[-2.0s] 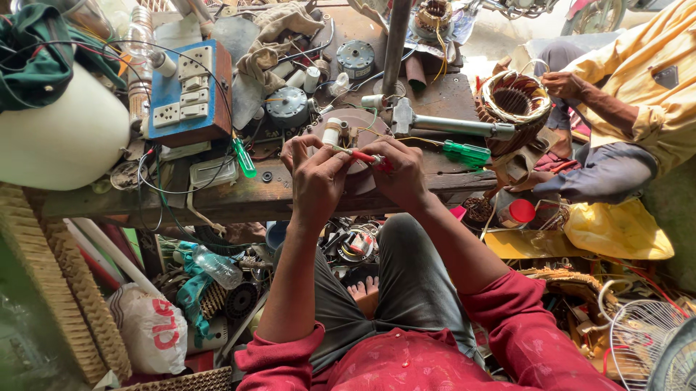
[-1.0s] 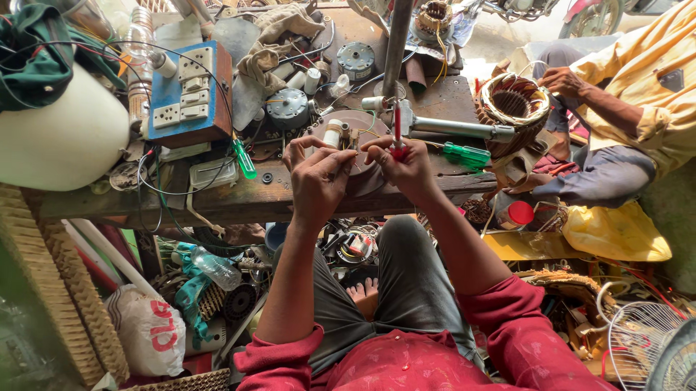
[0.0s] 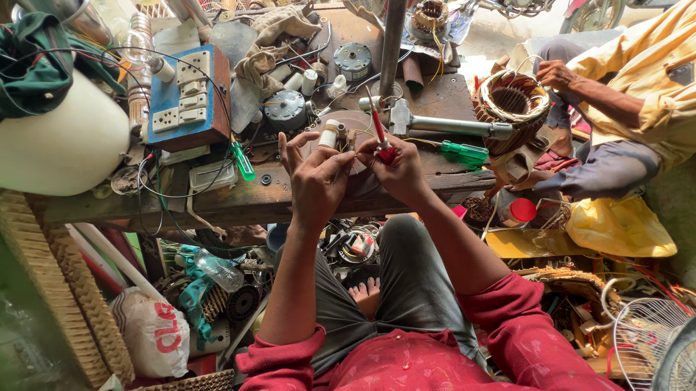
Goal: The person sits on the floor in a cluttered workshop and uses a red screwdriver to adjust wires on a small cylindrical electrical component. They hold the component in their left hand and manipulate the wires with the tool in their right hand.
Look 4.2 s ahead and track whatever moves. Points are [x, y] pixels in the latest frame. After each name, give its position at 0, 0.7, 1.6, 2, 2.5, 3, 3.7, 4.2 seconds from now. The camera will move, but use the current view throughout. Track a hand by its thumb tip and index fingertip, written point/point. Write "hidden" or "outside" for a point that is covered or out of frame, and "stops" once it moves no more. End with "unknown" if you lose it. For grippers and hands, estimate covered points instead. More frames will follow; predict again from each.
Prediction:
red screwdriver: [384, 142] [396, 169] [403, 171] [403, 166] [405, 169] [402, 173] stops
left hand: [354, 163]/[356, 155] [341, 156]/[340, 157] [344, 155]/[341, 157] [344, 152]/[339, 152] stops
right hand: [360, 158]/[362, 153] [399, 180]/[410, 168] [407, 183]/[414, 167] [407, 178]/[423, 155] [406, 182]/[418, 171] [407, 185]/[417, 170] [406, 183]/[414, 172] [408, 185]/[415, 176]

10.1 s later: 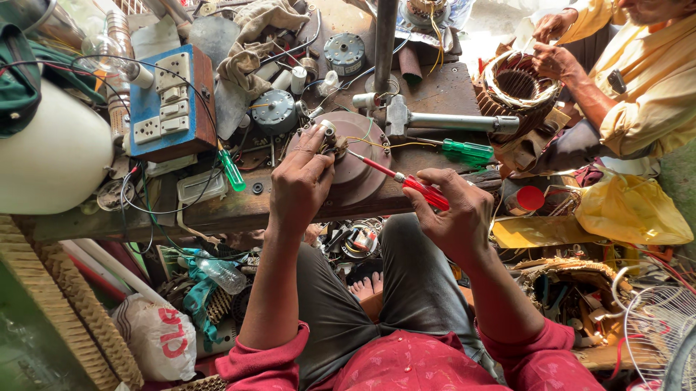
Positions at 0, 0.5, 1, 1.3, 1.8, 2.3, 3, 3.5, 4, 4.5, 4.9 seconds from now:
left hand: [330, 164]/[328, 159] [334, 159]/[332, 154] [335, 154]/[331, 149] [335, 154]/[332, 150] [336, 154]/[332, 152] stops
right hand: [407, 190]/[422, 174] [407, 189]/[423, 179] [403, 187]/[413, 180] [402, 189]/[412, 184] [399, 189]/[420, 171] [404, 182]/[422, 171] [403, 197]/[413, 184] [394, 200]/[415, 186] [399, 195]/[411, 186] [401, 193]/[419, 180] [400, 194]/[413, 190]

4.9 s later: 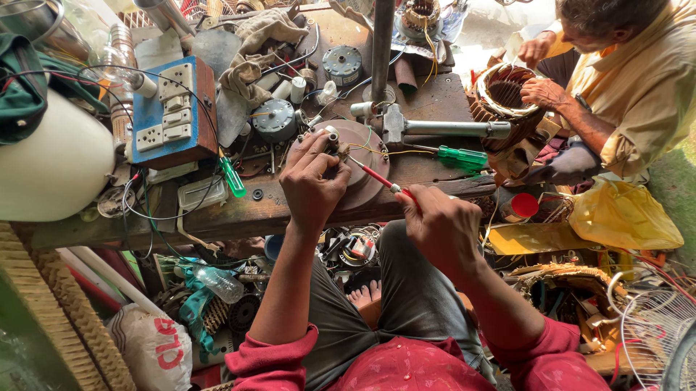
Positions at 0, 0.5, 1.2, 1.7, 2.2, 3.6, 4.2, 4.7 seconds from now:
left hand: [341, 161]/[334, 162] [339, 161]/[333, 161] [335, 161]/[314, 130] [335, 172]/[332, 167] [337, 166]/[334, 163] [335, 165]/[333, 168] [332, 163]/[331, 163] [330, 164]/[331, 156]
right hand: [399, 198]/[411, 194] [395, 198]/[413, 190] [403, 198]/[411, 184] [400, 196]/[412, 179] stops

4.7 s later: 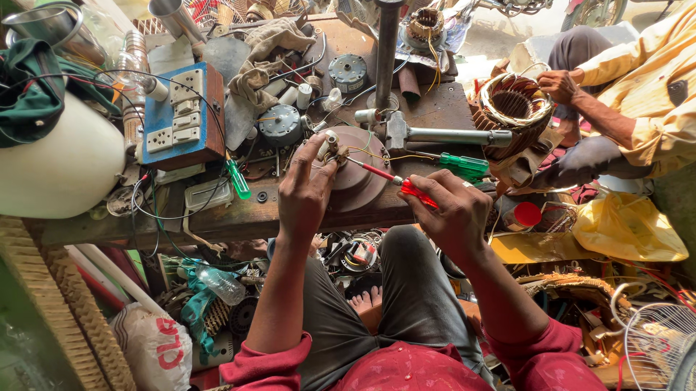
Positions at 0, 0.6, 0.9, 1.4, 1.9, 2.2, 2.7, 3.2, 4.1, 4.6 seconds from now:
right hand: [405, 192]/[411, 179] [403, 195]/[408, 181] [406, 194]/[406, 181] [406, 185]/[416, 167] [404, 189]/[410, 176] [403, 189]/[409, 174] [401, 192]/[412, 177] [402, 192]/[411, 194] [395, 201]/[416, 190] [404, 194]/[413, 187]

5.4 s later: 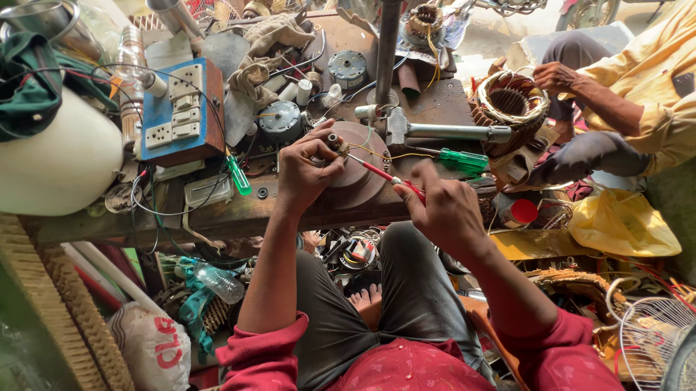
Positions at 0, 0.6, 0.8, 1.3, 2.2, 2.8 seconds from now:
red screwdriver: [396, 181] [397, 180] [397, 181] [420, 183] [374, 153] [373, 157]
right hand: [401, 190]/[418, 180] [399, 188]/[414, 172] [405, 198]/[410, 179] [405, 200]/[411, 184] [359, 170]/[362, 169] [358, 171]/[359, 167]

